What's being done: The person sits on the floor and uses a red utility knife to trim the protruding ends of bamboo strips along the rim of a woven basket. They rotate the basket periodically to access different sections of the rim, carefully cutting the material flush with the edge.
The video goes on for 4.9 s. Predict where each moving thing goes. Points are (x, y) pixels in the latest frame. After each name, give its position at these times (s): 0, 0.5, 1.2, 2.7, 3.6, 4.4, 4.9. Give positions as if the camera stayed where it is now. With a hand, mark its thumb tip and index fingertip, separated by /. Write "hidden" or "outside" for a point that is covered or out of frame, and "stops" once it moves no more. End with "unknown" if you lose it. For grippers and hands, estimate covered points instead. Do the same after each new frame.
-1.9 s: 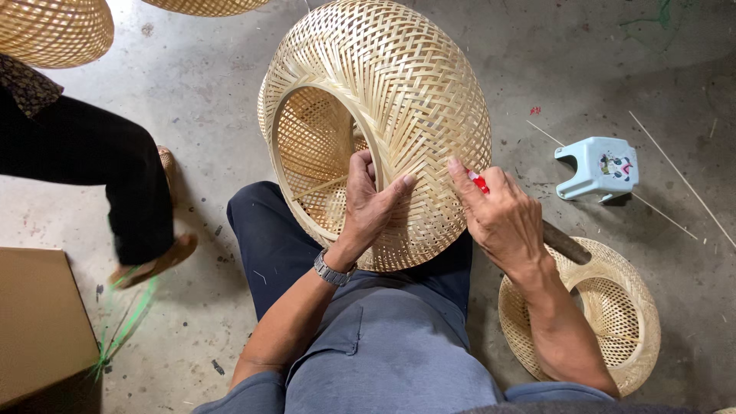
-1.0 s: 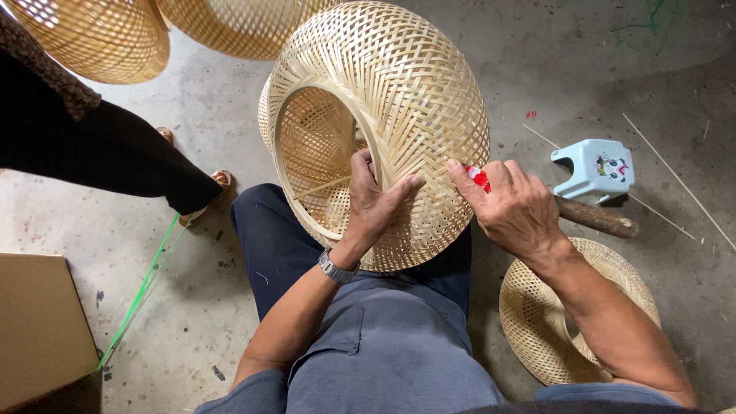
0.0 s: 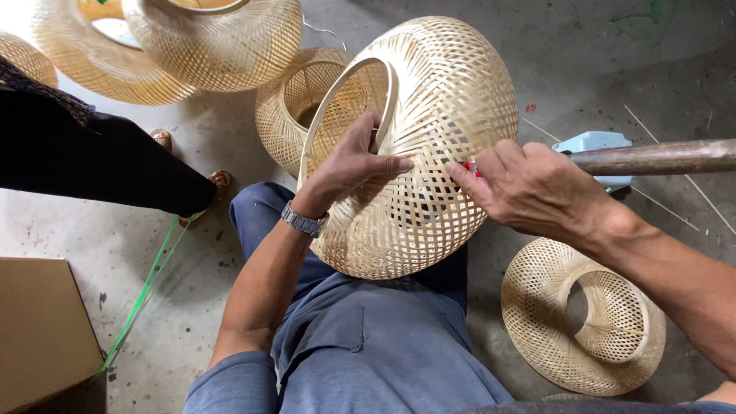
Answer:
woven bamboo basket: (408, 147) (405, 139) (387, 120) (387, 133) (388, 135) (384, 136) (378, 133)
knife with red-taped wooden handle: (598, 162) (570, 174) (540, 216) (540, 198) (546, 201) (551, 183) (531, 211)
left hand: (410, 162)/(393, 131) (402, 168)/(380, 136) (407, 178)/(374, 138) (413, 183)/(381, 146) (411, 182)/(380, 146) (410, 180)/(376, 146) (410, 179)/(374, 145)
right hand: (476, 183)/(454, 163) (534, 147)/(542, 118) (475, 197)/(496, 139) (463, 197)/(445, 150) (465, 199)/(450, 149) (489, 143)/(479, 108) (453, 203)/(449, 148)

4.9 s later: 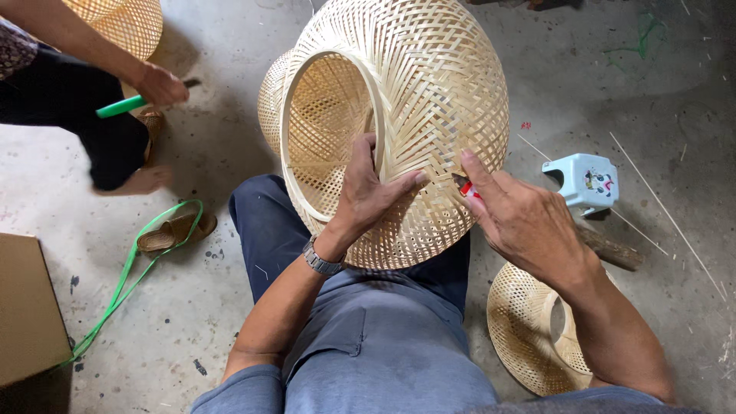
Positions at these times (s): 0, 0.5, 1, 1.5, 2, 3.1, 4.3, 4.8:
woven bamboo basket: (394, 129) (394, 130) (412, 127) (417, 127) (410, 131) (387, 116) (409, 132) (411, 138)
knife with red-taped wooden handle: (544, 219) (544, 219) (542, 222) (529, 220) (554, 221) (560, 224) (559, 201) (554, 203)
left hand: (423, 178)/(388, 141) (414, 174)/(382, 140) (392, 161)/(375, 138) (388, 156)/(375, 137) (416, 182)/(381, 138) (426, 187)/(384, 135) (410, 149)/(383, 124) (411, 153)/(386, 124)
right hand: (466, 205)/(467, 150) (483, 186)/(470, 153) (493, 194)/(511, 144) (467, 206)/(472, 163) (489, 205)/(497, 154) (478, 203)/(479, 149) (486, 205)/(467, 157) (483, 211)/(457, 175)

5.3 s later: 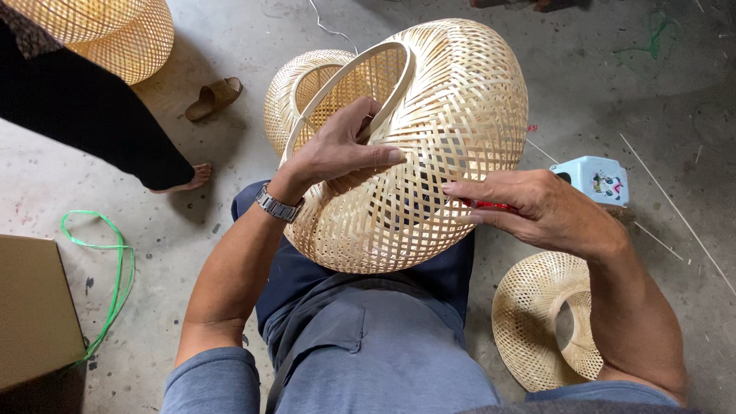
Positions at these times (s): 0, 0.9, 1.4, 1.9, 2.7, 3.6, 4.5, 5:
knife with red-taped wooden handle: (546, 210) (600, 162) (527, 229) (532, 241) (529, 243) (546, 213) (504, 226) (517, 227)
left hand: (400, 160)/(380, 129) (402, 152)/(384, 133) (418, 183)/(395, 153) (420, 187)/(401, 153) (420, 189)/(400, 153) (408, 178)/(402, 159) (405, 176)/(402, 160) (407, 168)/(417, 147)
right hand: (474, 220)/(446, 192) (568, 139)/(594, 117) (475, 203)/(487, 165) (461, 218)/(474, 167) (451, 218)/(449, 179) (517, 185)/(533, 162) (459, 195)/(463, 180) (469, 207)/(479, 190)

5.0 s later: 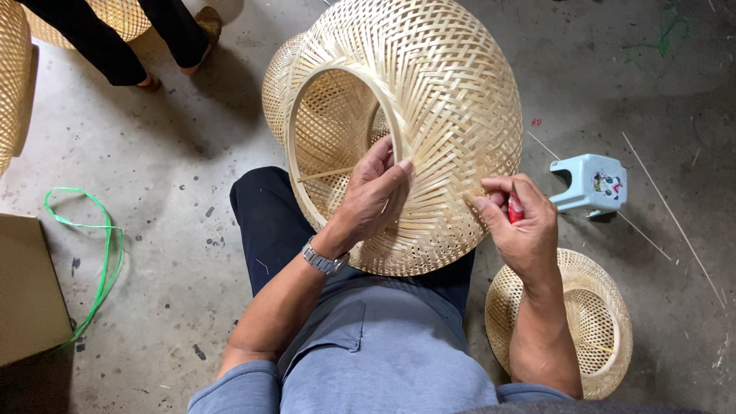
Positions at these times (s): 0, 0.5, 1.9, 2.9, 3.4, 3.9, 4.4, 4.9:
woven bamboo basket: (403, 133) (390, 126) (396, 131) (405, 133) (403, 131) (397, 125) (399, 124) (388, 125)
knife with red-taped wooden handle: (522, 224) (525, 235) (534, 213) (537, 245) (532, 224) (554, 222) (542, 239) (531, 237)
left hand: (408, 159)/(418, 134) (439, 182)/(434, 151) (423, 183)/(429, 163) (422, 186)/(427, 170) (422, 183)/(426, 174) (427, 181)/(434, 174) (432, 182)/(440, 169) (443, 176)/(447, 160)
right hand: (472, 201)/(484, 184) (483, 213)/(494, 201) (451, 220)/(445, 178) (477, 215)/(483, 180) (434, 223)/(442, 169) (479, 203)/(479, 156) (466, 212)/(475, 193) (471, 197)/(482, 197)

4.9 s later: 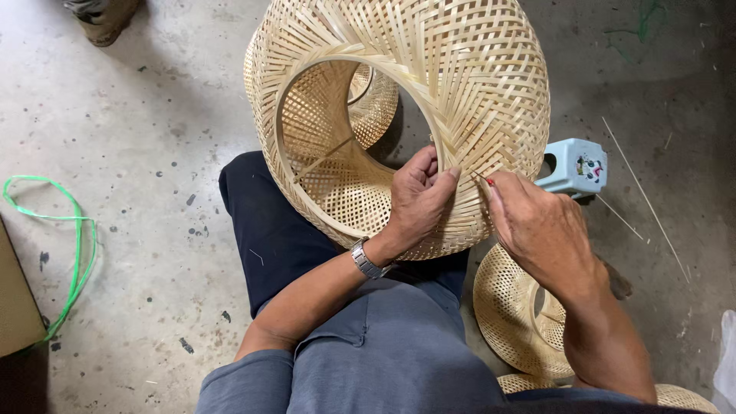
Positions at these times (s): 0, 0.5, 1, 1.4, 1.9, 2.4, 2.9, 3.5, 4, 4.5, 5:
woven bamboo basket: (400, 113) (400, 113) (397, 111) (397, 113) (400, 111) (401, 112) (411, 100) (409, 108) (410, 110) (405, 112) (401, 111)
knife with red-taped wooden handle: (550, 233) (549, 236) (548, 240) (546, 236) (567, 213) (572, 184) (559, 204) (566, 210) (519, 218) stops
left hand: (455, 168)/(460, 151) (458, 171)/(463, 150) (459, 170)/(463, 153) (456, 166)/(462, 156) (454, 161)/(450, 150) (449, 153)/(452, 139) (462, 148)/(461, 136) (458, 183)/(448, 142) (413, 150)/(434, 153) (420, 136)/(434, 112) (442, 140)/(451, 110)
right hand: (489, 191)/(499, 191) (484, 181)/(501, 192) (483, 179)/(496, 189) (489, 176)/(496, 185) (489, 185)/(508, 151) (508, 158)/(552, 104) (505, 169)/(557, 121) (514, 178)/(543, 144) (469, 186)/(487, 164) (475, 185)/(489, 165) (475, 189)/(491, 168)

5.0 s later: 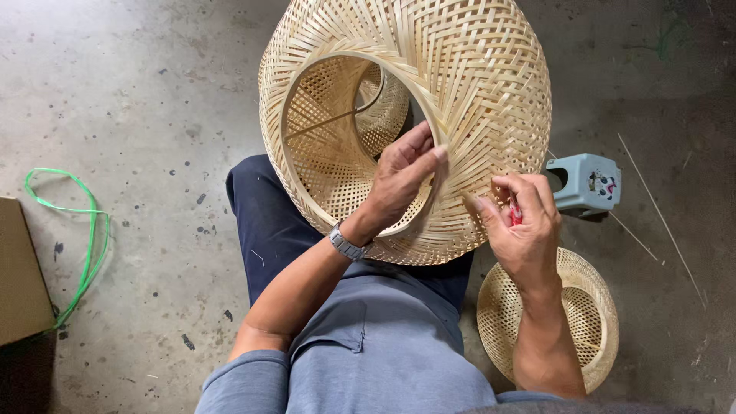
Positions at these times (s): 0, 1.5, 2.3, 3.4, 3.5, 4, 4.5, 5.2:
woven bamboo basket: (405, 120) (392, 120) (387, 118) (412, 125) (412, 126) (413, 130) (412, 127) (406, 125)
knife with red-taped wooden handle: (524, 228) (577, 238) (579, 242) (573, 215) (590, 212) (600, 214) (579, 210) (587, 211)
left hand: (444, 149)/(454, 119) (466, 174)/(451, 120) (468, 173)/(455, 121) (456, 174)/(445, 122) (457, 176)/(445, 120) (458, 178)/(442, 125) (459, 177)/(447, 123) (453, 173)/(443, 123)
right hand: (477, 198)/(493, 177) (495, 192)/(502, 185) (489, 191)/(504, 186) (495, 205)/(500, 158) (498, 201)/(508, 149) (506, 188)/(494, 155) (483, 194)/(481, 159) (486, 204)/(495, 153)

